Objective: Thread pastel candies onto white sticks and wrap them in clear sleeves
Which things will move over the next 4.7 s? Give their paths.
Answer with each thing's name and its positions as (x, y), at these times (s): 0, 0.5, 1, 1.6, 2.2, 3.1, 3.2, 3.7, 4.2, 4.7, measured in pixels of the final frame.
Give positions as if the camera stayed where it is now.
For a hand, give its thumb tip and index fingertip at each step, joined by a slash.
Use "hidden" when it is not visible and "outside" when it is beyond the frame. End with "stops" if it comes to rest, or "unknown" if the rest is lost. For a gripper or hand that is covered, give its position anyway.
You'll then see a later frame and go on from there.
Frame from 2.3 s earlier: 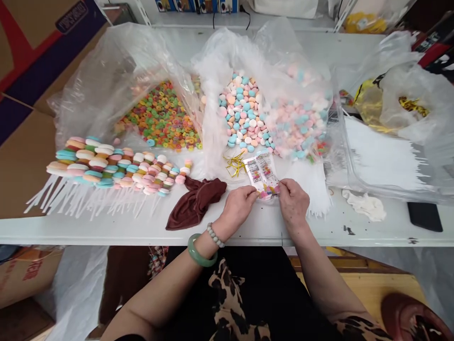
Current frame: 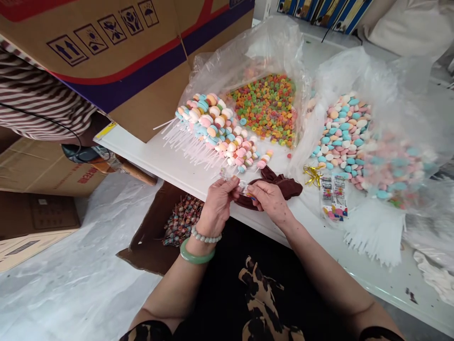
pink, white and yellow candy skewer: (264, 160) (268, 161) (277, 171) (288, 175) (280, 175) (281, 194) (278, 194) (277, 193) (271, 195) (270, 196)
clear printed candy sleeve: (239, 186) (233, 181) (261, 195) (277, 196) (273, 184) (246, 169) (248, 170) (252, 172) (255, 174) (259, 176)
left hand: (240, 176)/(236, 184) (232, 174)/(230, 175) (266, 188)/(259, 185) (283, 189)/(277, 189) (285, 189)/(276, 194) (243, 167)/(246, 170) (244, 166)/(246, 168) (247, 169)/(249, 168) (264, 176)/(262, 177) (268, 186)/(266, 183)
right hand: (249, 185)/(254, 198) (258, 171)/(261, 173) (278, 195)/(275, 198) (292, 201)/(289, 206) (289, 199)/(287, 205) (306, 216)/(305, 222) (303, 218)/(302, 224) (302, 215)/(299, 221) (291, 216)/(289, 221) (293, 212)/(291, 217)

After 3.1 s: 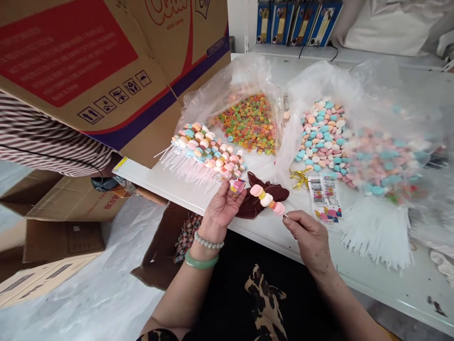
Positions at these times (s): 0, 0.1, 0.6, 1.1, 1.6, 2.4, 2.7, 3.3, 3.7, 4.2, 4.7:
pink, white and yellow candy skewer: (267, 200) (264, 201) (264, 199) (258, 202) (259, 203) (257, 201) (259, 200) (258, 200) (255, 202) (257, 201) (257, 194)
clear printed candy sleeve: (228, 181) (230, 181) (233, 182) (233, 184) (238, 186) (241, 185) (242, 184) (240, 186) (239, 188) (243, 187) (246, 184)
left hand: (227, 179)/(230, 181) (227, 178)/(229, 180) (230, 180)/(231, 180) (242, 185)/(243, 186) (248, 193)/(248, 191) (251, 192)/(252, 192) (253, 193)/(254, 193) (252, 191)/(253, 196) (242, 186)/(245, 186) (250, 189)/(252, 191) (254, 190)/(258, 191)
right hand: (285, 219)/(286, 225) (282, 221)/(283, 227) (283, 218)/(282, 224) (275, 220)/(274, 225) (277, 216)/(278, 222) (268, 218)/(271, 220) (272, 216)/(271, 220) (270, 214)/(270, 220) (269, 216)/(270, 218) (272, 217)/(269, 223) (267, 210)/(268, 215)

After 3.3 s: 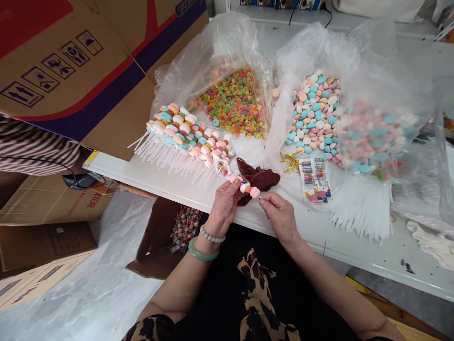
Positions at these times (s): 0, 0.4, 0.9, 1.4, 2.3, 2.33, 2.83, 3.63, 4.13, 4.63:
pink, white and yellow candy skewer: (246, 188) (244, 189) (246, 188) (245, 182) (240, 180) (240, 180) (242, 184) (236, 187) (245, 194) (267, 179)
clear printed candy sleeve: (227, 173) (226, 176) (230, 175) (233, 171) (236, 177) (236, 176) (239, 183) (233, 184) (239, 187) (269, 177)
left hand: (240, 178)/(241, 183) (230, 173)/(232, 174) (238, 176)/(241, 178) (242, 177)/(247, 178) (254, 186)/(250, 179) (255, 188)/(250, 179) (265, 193)/(262, 189) (242, 180)/(249, 193) (263, 207)/(263, 201) (257, 192)/(254, 190)
right hand: (260, 201)/(260, 206) (259, 202)/(261, 204) (262, 203)/(260, 209) (257, 197)/(258, 202) (267, 206)/(260, 204) (267, 207)/(260, 204) (268, 204)/(256, 198) (251, 201)/(250, 209) (258, 199)/(251, 209) (275, 177)/(273, 175)

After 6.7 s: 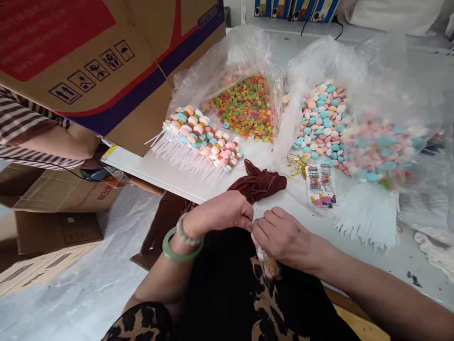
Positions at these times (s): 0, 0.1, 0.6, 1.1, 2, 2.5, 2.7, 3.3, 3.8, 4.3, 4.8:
pink, white and yellow candy skewer: (264, 256) (259, 245) (239, 205) (182, 229) hidden hidden hidden hidden hidden hidden hidden
clear printed candy sleeve: (266, 260) (260, 249) (237, 208) (180, 229) hidden hidden hidden hidden hidden hidden hidden
clear printed candy sleeve: hidden hidden hidden (317, 179) (296, 196) (272, 190) (265, 185) (262, 184) (258, 186) (256, 184) (257, 181)
left hand: (259, 232)/(246, 227) (264, 206)/(255, 215) (245, 203)/(245, 214) (185, 229)/(182, 227) (295, 183)/(291, 184) (278, 184)/(275, 186) (274, 180)/(269, 184) (256, 168)/(257, 169) (263, 178)/(253, 188) (261, 180)/(258, 184) (251, 174)/(252, 180)
right hand: (258, 229)/(260, 237) (260, 208)/(261, 220) (245, 201)/(249, 208) (308, 190)/(307, 187) (296, 193)/(295, 202) (284, 195)/(285, 197) (274, 194)/(276, 200) (263, 188)/(270, 197) (261, 194)/(267, 192) (278, 186)/(275, 187) (268, 185)/(273, 193)

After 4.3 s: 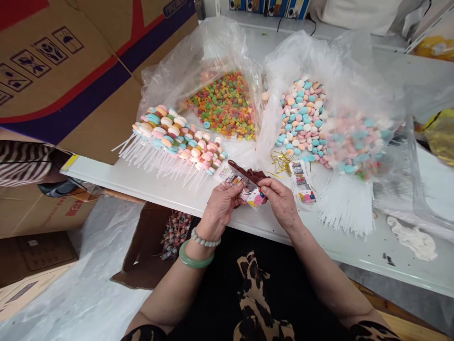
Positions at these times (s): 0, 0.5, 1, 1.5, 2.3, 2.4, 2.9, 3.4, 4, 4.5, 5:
clear printed candy sleeve: (241, 186) (242, 183) (238, 186) (189, 180) (190, 173) (194, 171) (206, 170) (205, 169) stops
white, peach and pink candy skewer: hidden hidden hidden hidden (235, 180) (235, 186) (247, 187) (245, 189) (242, 189) stops
left hand: (246, 181)/(243, 185) (235, 177)/(237, 182) (231, 175)/(239, 186) (184, 176)/(187, 179) (185, 171)/(185, 170) (188, 169)/(188, 169) (209, 172)/(210, 174) (206, 169)/(208, 172) (202, 168)/(202, 172) (204, 168)/(207, 180) (205, 169)/(208, 170)
right hand: (263, 186)/(260, 187) (253, 186)/(258, 194) (248, 185)/(250, 192) (208, 169)/(212, 177) (253, 204)/(252, 206) (256, 211)/(255, 213) (269, 209)/(267, 214) (269, 213)/(267, 218) (267, 212)/(265, 216) (265, 212)/(262, 214) (262, 212)/(259, 214)

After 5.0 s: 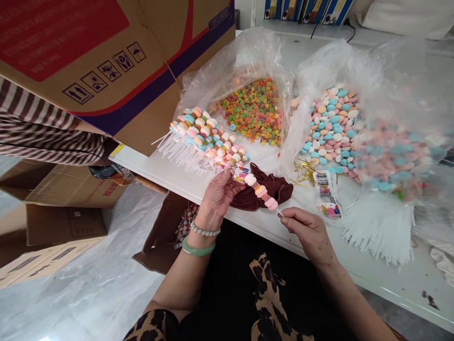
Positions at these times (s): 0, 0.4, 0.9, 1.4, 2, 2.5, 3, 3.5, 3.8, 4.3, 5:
clear printed candy sleeve: (228, 170) (227, 171) (227, 171) (222, 171) (231, 173) (252, 182) (244, 180) (229, 174) (229, 173) (231, 174) (224, 172)
white, peach and pink candy skewer: (261, 191) (264, 191) (260, 193) (261, 195) (284, 170) (276, 159) (284, 160) (270, 191) (267, 191) (267, 193) (262, 194)
left hand: (230, 169)/(232, 171) (226, 169)/(230, 172) (229, 169)/(229, 168) (230, 172)/(232, 174) (235, 172)/(236, 177) (263, 187)/(265, 189) (254, 180)/(255, 180) (233, 175)/(238, 177) (233, 172)/(238, 177) (238, 174)/(239, 176) (239, 176)/(240, 179)
right hand: (283, 218)/(279, 220) (286, 218)/(282, 219) (284, 218)/(280, 222) (286, 218)/(284, 220) (290, 203)/(289, 207) (284, 196)/(282, 202) (285, 194)/(287, 200) (289, 219)/(288, 225) (289, 218)/(288, 226) (293, 219)/(286, 220) (286, 217)/(283, 220)

